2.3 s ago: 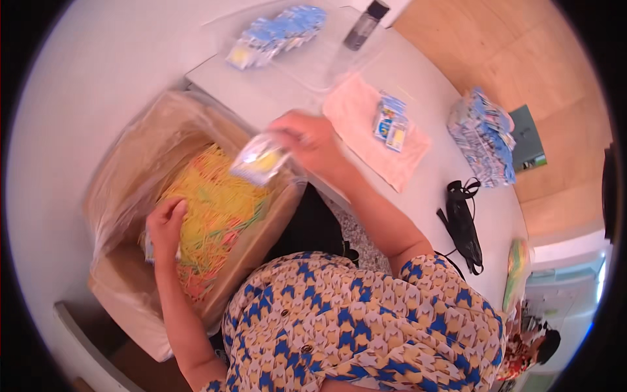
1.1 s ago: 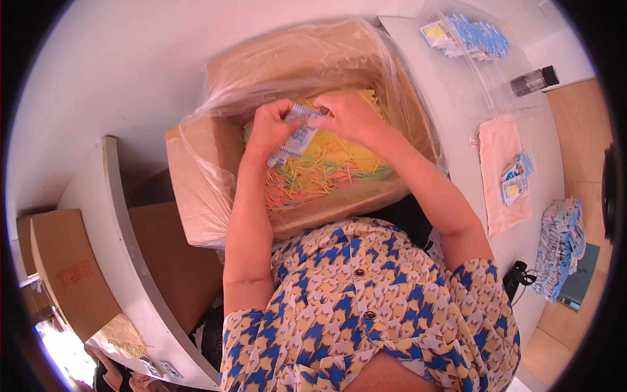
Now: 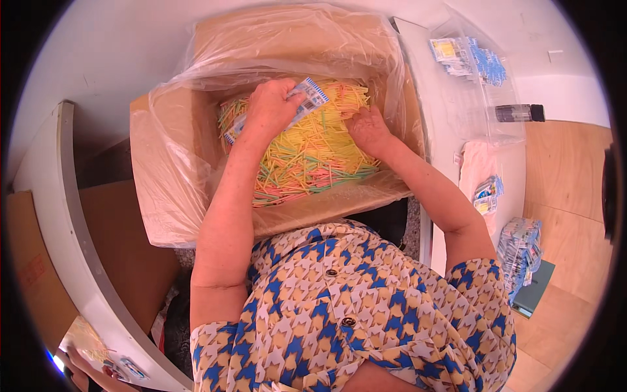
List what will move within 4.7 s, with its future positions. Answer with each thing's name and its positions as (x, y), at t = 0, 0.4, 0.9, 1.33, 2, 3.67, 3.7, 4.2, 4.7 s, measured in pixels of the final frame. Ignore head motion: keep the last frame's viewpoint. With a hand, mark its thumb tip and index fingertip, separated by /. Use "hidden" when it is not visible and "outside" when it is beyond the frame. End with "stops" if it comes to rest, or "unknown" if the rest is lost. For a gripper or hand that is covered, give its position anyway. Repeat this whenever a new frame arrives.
blue and white plastic packet: (306, 100) (306, 98) (299, 90) (302, 95) (347, 149) (347, 121) (349, 121) (352, 136) (356, 133)
bundle of yellow sticks: (349, 114) (341, 108) (334, 114) (343, 114) (351, 107) (375, 157) (379, 154) (372, 118) (351, 128)
left hand: (302, 96)/(295, 97) (296, 97)/(291, 97) (288, 90)/(289, 89) (297, 93)/(297, 94) (347, 139)/(351, 135) (333, 120)/(333, 118) (332, 121)/(332, 119) (338, 134)/(341, 129) (338, 124)/(341, 123)
right hand: (358, 131)/(356, 128) (334, 115)/(335, 119) (327, 120)/(329, 122) (344, 123)/(346, 123) (336, 107)/(335, 91) (363, 142)/(372, 148) (365, 136)/(374, 144) (363, 98)/(370, 110) (363, 117)/(370, 111)

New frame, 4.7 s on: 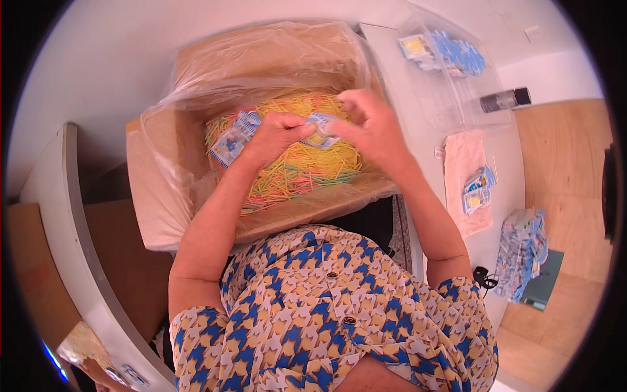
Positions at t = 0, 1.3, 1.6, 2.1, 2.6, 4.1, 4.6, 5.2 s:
blue and white plastic packet: (321, 131) (473, 189) stops
blue and white plastic packet: hidden (234, 140) (271, 135) (272, 103) (283, 114) (305, 136) (312, 144) (316, 157)
bundle of yellow sticks: hidden hidden hidden hidden hidden (299, 111) (309, 116) (324, 118)
left hand: (311, 131)/(315, 131) (213, 124)/(213, 124) (273, 121)/(274, 123) (271, 102)/(271, 102) (279, 116)/(279, 115) (303, 133)/(306, 132) (310, 141)/(316, 136) (315, 149)/(320, 144)
right hand: (330, 118)/(337, 112) (371, 124)/(370, 115) (289, 114)/(292, 108) (323, 144)/(323, 144) (330, 145)/(327, 143) (335, 148)/(332, 146) (315, 126)/(321, 129) (300, 118)/(314, 122)

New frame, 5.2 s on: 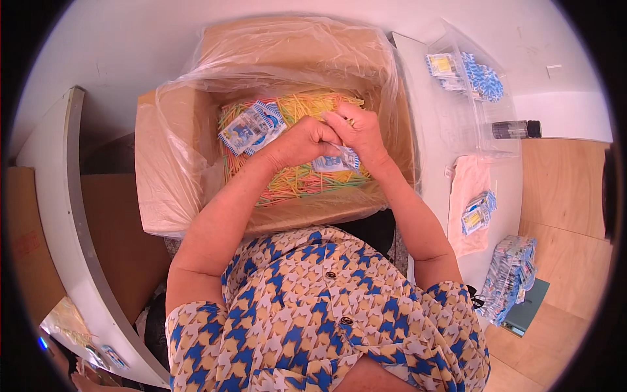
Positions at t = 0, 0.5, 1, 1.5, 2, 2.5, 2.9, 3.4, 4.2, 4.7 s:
blue and white plastic packet: (336, 160) (332, 154) (337, 132) (344, 136) (341, 127) (339, 133) (474, 185) (480, 219) stops
bundle of yellow sticks: (349, 123) (366, 136) (378, 141) (362, 124) (346, 113) hidden hidden hidden hidden hidden
left hand: (335, 152)/(340, 147) (334, 154)/(337, 156) (327, 133)/(330, 129) (331, 137)/(336, 133) (331, 127)/(336, 126) (319, 131)/(322, 132) (299, 133)/(305, 128) (309, 136)/(313, 127) (236, 120)/(228, 104) (234, 104)/(231, 102)
right hand: (326, 119)/(339, 125) (355, 123)/(361, 129) (367, 116)/(370, 127) (355, 101)/(366, 114) (355, 115)/(364, 103) (340, 141)/(346, 119) (474, 183)/(479, 171) (466, 173)/(473, 166) (375, 160)/(377, 155) (374, 160)/(375, 155)

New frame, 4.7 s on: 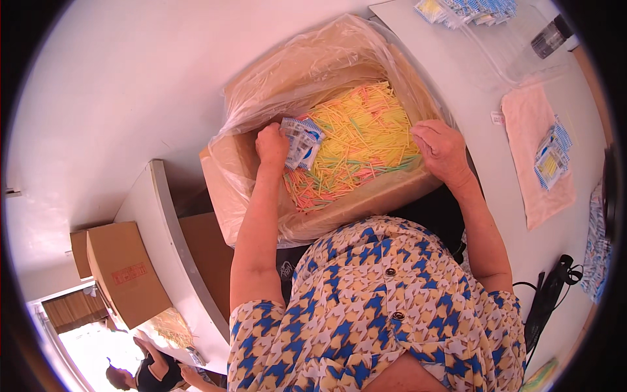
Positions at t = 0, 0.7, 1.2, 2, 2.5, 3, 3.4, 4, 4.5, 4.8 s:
blue and white plastic packet: (300, 143) (366, 154) (303, 114) (351, 137) (371, 159) (368, 149) (371, 156) (365, 133) (369, 138) (360, 134)
bundle of yellow sticks: hidden hidden hidden (375, 97) (372, 126) (358, 113) (369, 116) (413, 142) (388, 116) (365, 113)
left hand: (281, 131)/(279, 130) (360, 145)/(365, 146) (302, 108)/(303, 107) (343, 136)/(344, 131) (368, 154)/(369, 148) (363, 139)/(364, 136) (370, 146)/(371, 143) (358, 129)/(363, 132) (366, 138)/(371, 132) (361, 133)/(368, 130)
right hand: (420, 137)/(418, 131) (368, 139)/(374, 138) (375, 109)/(372, 107) (386, 103)/(383, 95) (379, 132)/(382, 123) (365, 111)/(367, 122) (351, 116)/(365, 118) (398, 131)/(410, 133) (368, 100)/(381, 108) (359, 117)/(366, 105)

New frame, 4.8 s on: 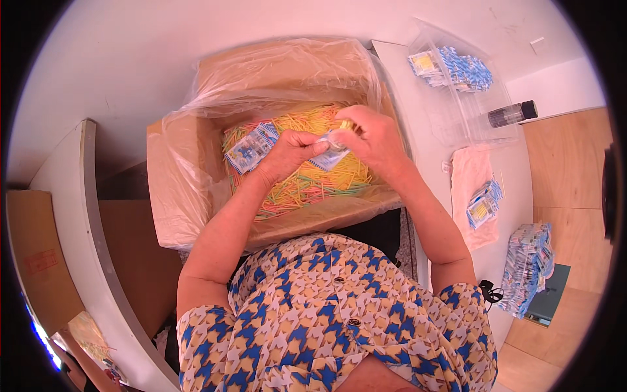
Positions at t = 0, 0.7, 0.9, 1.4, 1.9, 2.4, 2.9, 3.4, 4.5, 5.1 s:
blue and white plastic packet: (331, 150) (477, 169) (475, 201) (480, 209) stops
blue and white plastic packet: hidden hidden hidden (252, 145) (283, 131) (307, 110) (311, 116) (305, 113) (308, 115) (303, 112)
bundle of yellow sticks: hidden hidden hidden hidden hidden hidden hidden (346, 138) (350, 127) (327, 128)
left hand: (327, 148)/(332, 148) (272, 140)/(272, 130) (248, 152)/(242, 128) (235, 134)/(237, 132) (275, 120)/(274, 119) (298, 113)/(300, 113) (302, 117)/(302, 118) (296, 116)/(296, 115) stops
right hand: (336, 135)/(344, 126) (480, 167)/(485, 156) (484, 196)/(490, 190) (443, 150)/(448, 141) (303, 125)/(306, 111) (341, 162)/(341, 156) (343, 166)/(340, 164) (348, 149)/(344, 144) (351, 131)/(349, 122) (309, 109)/(310, 114)

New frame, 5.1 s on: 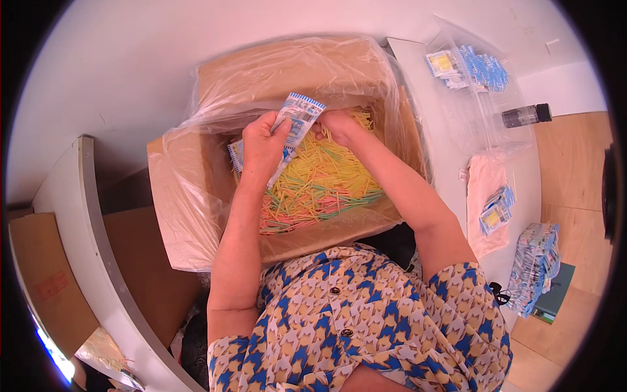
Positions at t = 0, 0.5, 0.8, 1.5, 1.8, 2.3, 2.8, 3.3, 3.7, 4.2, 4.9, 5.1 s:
blue and white plastic packet: (298, 120) (289, 116) (289, 116) (311, 125) (321, 134) (326, 134) (315, 129) (337, 172) (343, 176) (343, 168) (336, 169) (336, 174)
bundle of yellow sticks: (328, 130) (342, 137) (332, 131) (364, 133) (382, 126) (355, 112) (359, 109) (341, 135) (337, 137) (326, 136) (327, 136) (331, 139)
left hand: (289, 122)/(292, 120) (283, 119)/(287, 118) (283, 118)/(288, 117) (304, 124)/(312, 122) (311, 137)/(315, 134) (317, 140)/(320, 135) (309, 133)/(314, 132) (327, 168)/(330, 168) (333, 171)/(337, 168) (331, 163)/(334, 158) stops
right hand: (308, 112)/(310, 117) (331, 122)/(331, 123) (314, 113)/(316, 111) (360, 109)/(359, 126) (379, 94)/(377, 114) (346, 86)/(348, 103) (347, 91)/(351, 103) (332, 120)/(336, 135) (320, 134)/(323, 135) (338, 148)/(342, 142) (360, 134)/(364, 131) (358, 136)/(363, 132)

